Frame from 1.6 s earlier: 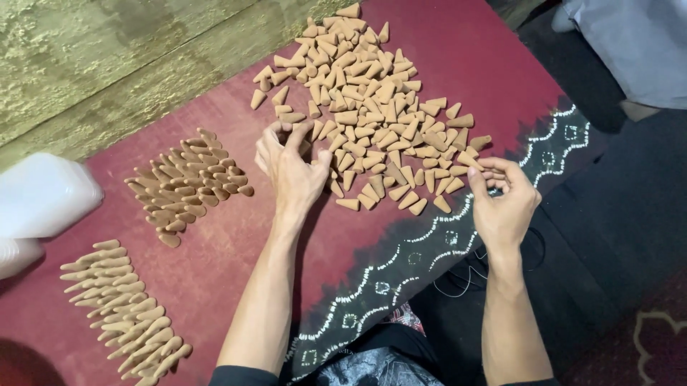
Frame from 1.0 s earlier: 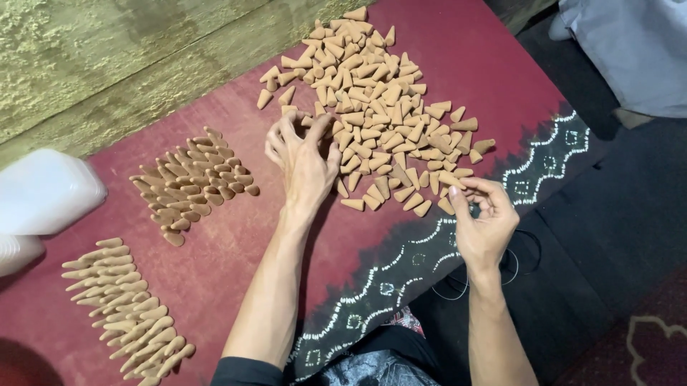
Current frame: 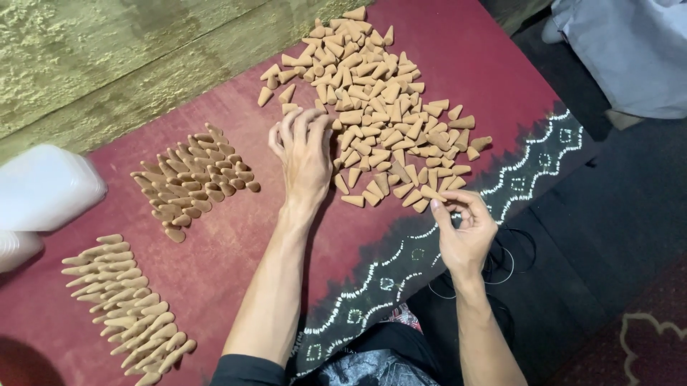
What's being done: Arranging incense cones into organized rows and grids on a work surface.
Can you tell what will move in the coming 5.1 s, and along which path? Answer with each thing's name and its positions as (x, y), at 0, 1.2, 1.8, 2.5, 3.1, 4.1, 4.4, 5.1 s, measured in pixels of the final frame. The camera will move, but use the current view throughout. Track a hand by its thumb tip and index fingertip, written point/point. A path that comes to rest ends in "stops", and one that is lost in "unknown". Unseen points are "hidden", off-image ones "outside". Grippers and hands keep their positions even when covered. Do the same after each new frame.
tan incense cone: (432, 194) (327, 236) (243, 211) (242, 193) stops
tan incense cone: hidden (289, 213) (175, 235) (185, 226) stops
left hand: (332, 134)/(331, 122) (298, 223)/(292, 209) (172, 244)/(161, 243) (183, 232)/(172, 231) (187, 234)/(172, 231) (228, 231)/(202, 222) (317, 214)/(305, 193) (394, 167)/(384, 150)
right hand: (432, 200)/(443, 194) (329, 239)/(327, 231) (236, 222)/(228, 216) (236, 200)/(232, 194) (232, 196)/(230, 191) (258, 186)/(256, 168) (365, 158)/(370, 140) (426, 158)/(442, 141)

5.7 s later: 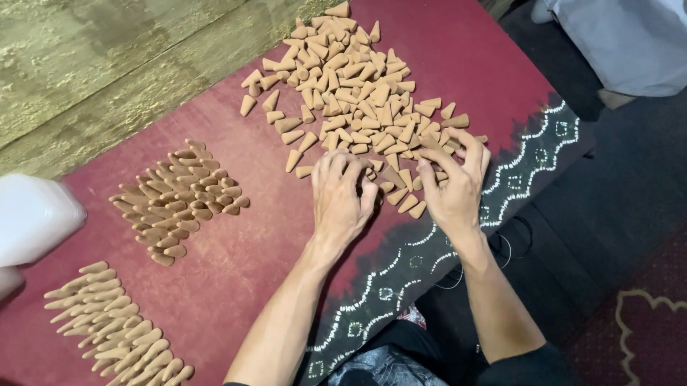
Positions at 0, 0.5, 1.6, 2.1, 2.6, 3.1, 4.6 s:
tan incense cone: hidden hidden hidden (426, 187) (429, 183) (446, 206) (206, 238)
tan incense cone: hidden hidden hidden (375, 152) (363, 152) (366, 154) (180, 250)
left hand: (364, 180)/(367, 170) (364, 178)/(362, 159) (362, 175)/(365, 168) (365, 164)/(363, 158) (356, 163)/(352, 154) (365, 165)/(361, 158) (185, 256)/(173, 258)
right hand: (423, 159)/(424, 154) (420, 160)/(421, 148) (415, 193)/(419, 179) (406, 199)/(416, 191) (417, 192)/(422, 188) (431, 214)/(435, 208) (207, 236)/(203, 234)

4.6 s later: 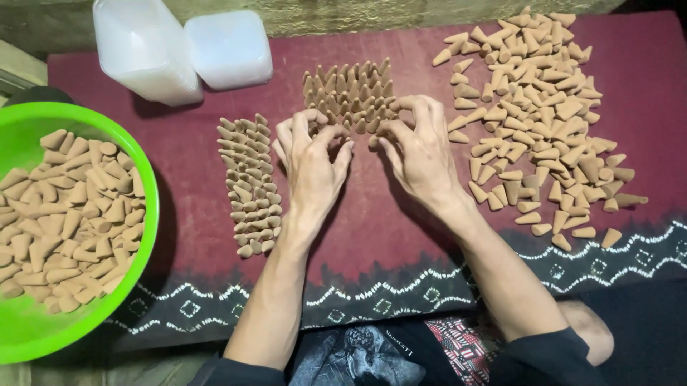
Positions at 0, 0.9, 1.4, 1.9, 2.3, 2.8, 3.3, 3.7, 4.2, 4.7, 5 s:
left hand: (348, 146)/(343, 140) (335, 147)/(332, 141) (339, 147)/(333, 132) (342, 151)/(332, 128) (375, 152)/(366, 126) (487, 186)/(494, 154) (521, 161)/(514, 142) (533, 166)/(518, 136) (516, 156)/(516, 140) (526, 160)/(520, 141) (527, 165)/(518, 142)
right hand: (380, 139)/(383, 134) (376, 132)/(377, 128) (374, 133)/(378, 128) (375, 139)/(375, 127) (420, 146)/(429, 125) (527, 173)/(541, 165) (541, 171)/(542, 174) (542, 173)/(543, 175) (546, 174)/(545, 174) (556, 172)/(557, 170) (600, 192)/(607, 194)

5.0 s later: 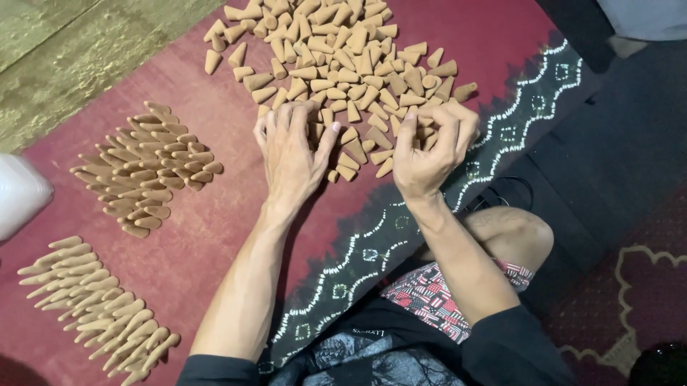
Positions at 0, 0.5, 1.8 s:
left hand: (339, 126)/(318, 108) (337, 125)/(318, 106) (380, 104)/(380, 110)
right hand: (415, 113)/(419, 113) (392, 116)/(403, 99) (415, 100)/(420, 99)

